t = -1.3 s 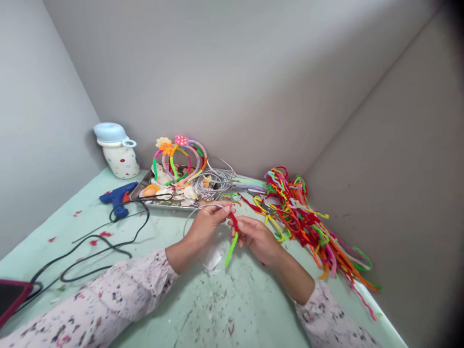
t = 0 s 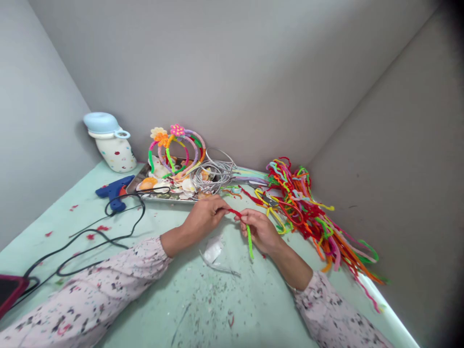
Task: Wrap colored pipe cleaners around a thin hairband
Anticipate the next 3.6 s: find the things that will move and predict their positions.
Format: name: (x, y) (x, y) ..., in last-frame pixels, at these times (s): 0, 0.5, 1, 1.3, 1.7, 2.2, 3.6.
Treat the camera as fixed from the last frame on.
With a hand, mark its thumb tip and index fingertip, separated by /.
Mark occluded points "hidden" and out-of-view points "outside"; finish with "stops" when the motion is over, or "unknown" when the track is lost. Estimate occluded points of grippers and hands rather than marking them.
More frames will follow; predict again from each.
thin hairband partly wrapped in red and lime: (231, 210) (231, 210) (231, 211) (232, 210) (233, 213) (233, 213) (249, 215)
right hand: (241, 218)/(238, 218) (248, 210)/(243, 219) (243, 216)/(243, 221) (243, 214)/(239, 214) (242, 214)/(239, 213) (239, 215)/(236, 215) (258, 203)/(253, 207)

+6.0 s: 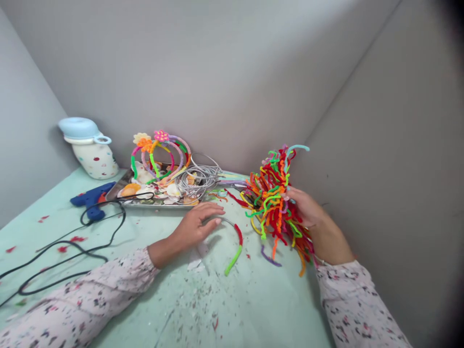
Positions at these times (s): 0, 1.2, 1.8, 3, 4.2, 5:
bundle of multicolored pipe cleaners: hidden (273, 200) (273, 199) (288, 203) (286, 206) (288, 209)
green pipe cleaner: hidden (258, 210) (260, 210) (270, 224) (244, 203) (243, 205)
left hand: (221, 221)/(226, 216) (239, 221)/(241, 223) (242, 226)/(240, 231) (246, 253)/(242, 254) (234, 219)/(228, 230) (220, 233)/(222, 237)

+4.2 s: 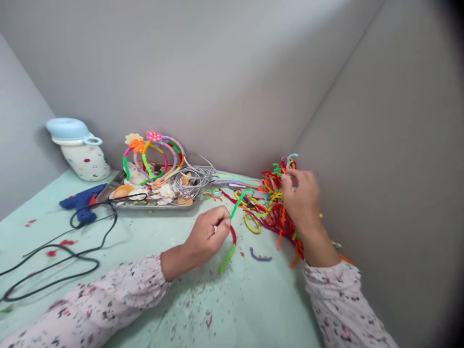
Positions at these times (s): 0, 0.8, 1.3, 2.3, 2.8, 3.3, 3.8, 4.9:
green pipe cleaner: (239, 203) (238, 204) (240, 213) (240, 212) (237, 209) (235, 206) (234, 209) (236, 212)
left hand: (229, 219)/(223, 230) (216, 233)/(217, 237) (212, 233)/(208, 244) (215, 229)/(216, 240) (227, 232)/(223, 239) (215, 240)/(218, 242) (225, 229)/(225, 237) (224, 231)/(226, 239)
right hand: (280, 178)/(281, 175) (226, 217)/(222, 221) (227, 221)/(226, 231) (230, 218)/(233, 230) (228, 218)/(227, 227) (225, 221)/(235, 236) (229, 218)/(227, 225) (230, 217)/(236, 229)

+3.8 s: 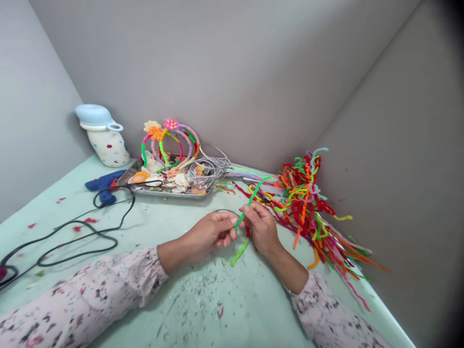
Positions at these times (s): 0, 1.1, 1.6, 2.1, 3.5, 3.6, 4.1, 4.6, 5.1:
green pipe cleaner: (251, 199) (252, 203) (251, 204) (248, 207) (254, 202) (254, 201) (255, 201) (253, 203) (252, 209)
left hand: (241, 218)/(240, 227) (239, 221)/(240, 229) (241, 227)/(241, 235) (245, 221)/(243, 232) (245, 233)/(247, 239) (243, 236)/(245, 242) (241, 229)/(246, 238) (247, 236)/(247, 243) (244, 229)/(246, 238)
right hand: (245, 208)/(242, 215) (245, 207)/(251, 220) (245, 208)/(250, 221) (246, 209)/(245, 217) (251, 202)/(252, 212) stops

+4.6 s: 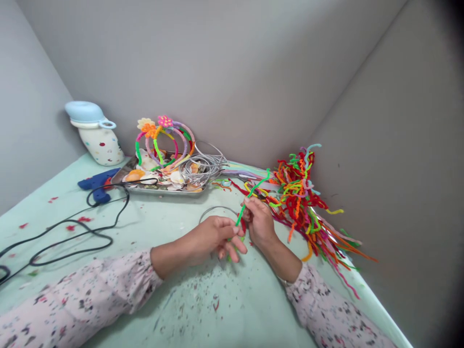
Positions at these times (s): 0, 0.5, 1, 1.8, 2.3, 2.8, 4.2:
green pipe cleaner: (248, 198) (246, 204) (248, 201) (241, 209) stops
left hand: (241, 230)/(242, 237) (239, 224)/(241, 233) (242, 230)/(241, 234) (223, 228)/(224, 226) (236, 216)/(236, 231) (235, 226)/(232, 234) (232, 230)/(230, 234)

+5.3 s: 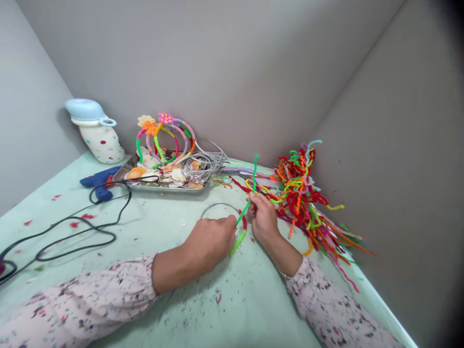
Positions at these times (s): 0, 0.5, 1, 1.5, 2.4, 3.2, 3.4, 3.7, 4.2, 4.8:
green pipe cleaner: (247, 205) (242, 205) (245, 209) (246, 212) (241, 215) (231, 233) (223, 233) (229, 229) stops
left hand: (233, 229)/(231, 231) (242, 219)/(238, 228) (239, 226)/(234, 229) (238, 230)/(236, 234) (230, 233)/(229, 235) (242, 217)/(239, 227) (241, 218)/(237, 228) (239, 223)/(230, 231) stops
right hand: (251, 194)/(251, 203) (246, 196)/(243, 201) (250, 193)/(250, 201) (252, 193)/(253, 203) (252, 193)/(251, 204) (247, 193)/(242, 196) (254, 190)/(249, 195) (257, 188)/(255, 199) (263, 189)/(262, 194) (265, 188)/(264, 195)

